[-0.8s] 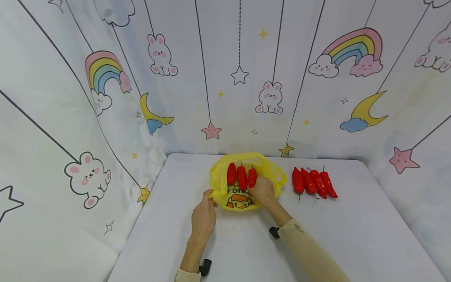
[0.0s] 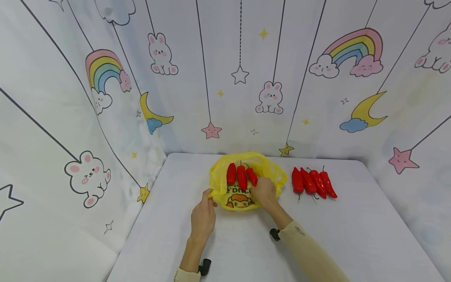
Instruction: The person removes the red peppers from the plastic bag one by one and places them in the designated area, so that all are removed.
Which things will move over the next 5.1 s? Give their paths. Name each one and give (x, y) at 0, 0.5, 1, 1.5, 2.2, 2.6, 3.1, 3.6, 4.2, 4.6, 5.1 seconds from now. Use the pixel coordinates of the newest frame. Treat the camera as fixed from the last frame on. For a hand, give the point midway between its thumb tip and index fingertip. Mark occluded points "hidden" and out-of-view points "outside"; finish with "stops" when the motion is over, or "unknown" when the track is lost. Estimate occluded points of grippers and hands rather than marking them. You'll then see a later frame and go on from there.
red pepper: (252, 177) (253, 177) (254, 177) (255, 175) (257, 176) (260, 178) (264, 180) (273, 181) (287, 183) (299, 184) (310, 187)
right hand: (257, 190) (259, 190) (258, 188) (260, 185) (264, 184) (268, 188) (272, 190) (282, 192) (297, 195) (307, 197) (319, 199)

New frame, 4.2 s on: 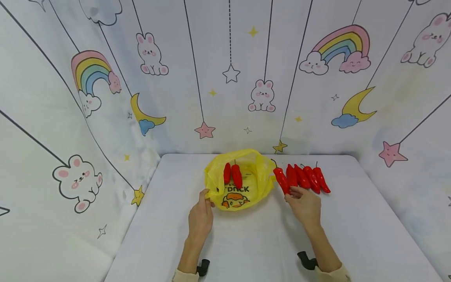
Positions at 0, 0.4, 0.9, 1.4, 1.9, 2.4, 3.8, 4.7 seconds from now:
red pepper: (281, 180) (292, 181) (303, 183) (312, 185) (319, 188) (324, 192) (328, 203) (326, 207)
right hand: (291, 192) (301, 193) (312, 195) (320, 197) (329, 201) (334, 205) (338, 212) (327, 195)

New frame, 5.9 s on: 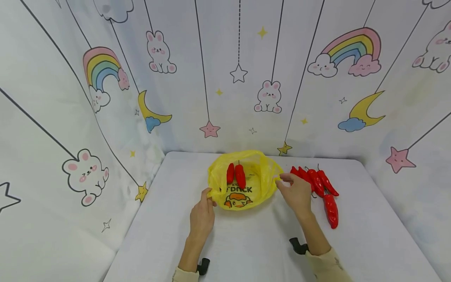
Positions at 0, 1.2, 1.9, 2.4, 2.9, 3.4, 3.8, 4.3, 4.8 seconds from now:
right hand: (281, 178) (251, 180) (243, 182) (243, 184) (244, 185) (245, 186) (247, 186) (248, 182) (251, 180)

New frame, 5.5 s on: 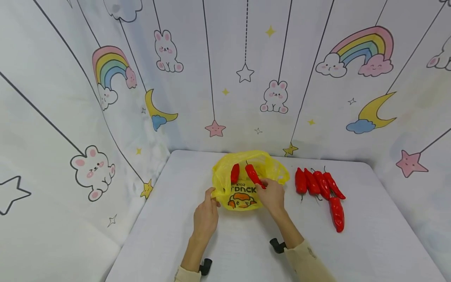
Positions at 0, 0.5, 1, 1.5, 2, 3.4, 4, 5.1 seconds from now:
red pepper: (254, 175) (257, 177) (263, 180) (269, 181) (273, 182) (303, 191) (323, 201) (326, 211)
right hand: (259, 183) (264, 186) (270, 189) (275, 190) (281, 193) (309, 202) (329, 211) (334, 219)

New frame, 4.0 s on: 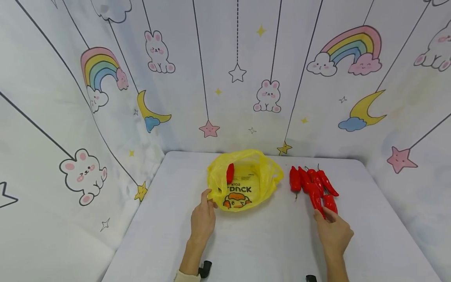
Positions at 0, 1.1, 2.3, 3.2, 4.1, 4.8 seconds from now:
red pepper: (315, 199) (318, 209) stops
right hand: (323, 208) (328, 217) (336, 215) (290, 187) (251, 178) (239, 174)

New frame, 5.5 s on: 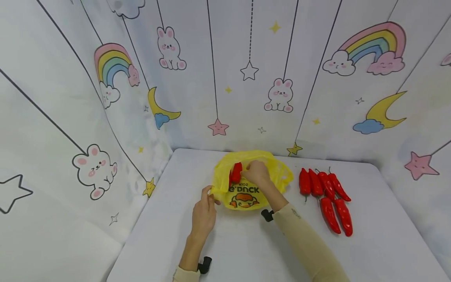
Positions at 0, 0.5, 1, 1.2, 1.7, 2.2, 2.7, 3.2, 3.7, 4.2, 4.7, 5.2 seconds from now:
red pepper: (236, 172) (236, 173) (235, 173) (235, 173) (238, 174) (238, 173) (239, 172) (244, 172) (250, 174) (261, 179) (271, 184) (279, 188)
right hand: (245, 172) (243, 176) (240, 175) (240, 175) (241, 176) (242, 175) (243, 174) (245, 174) (253, 177) (264, 184) (275, 189) (284, 193)

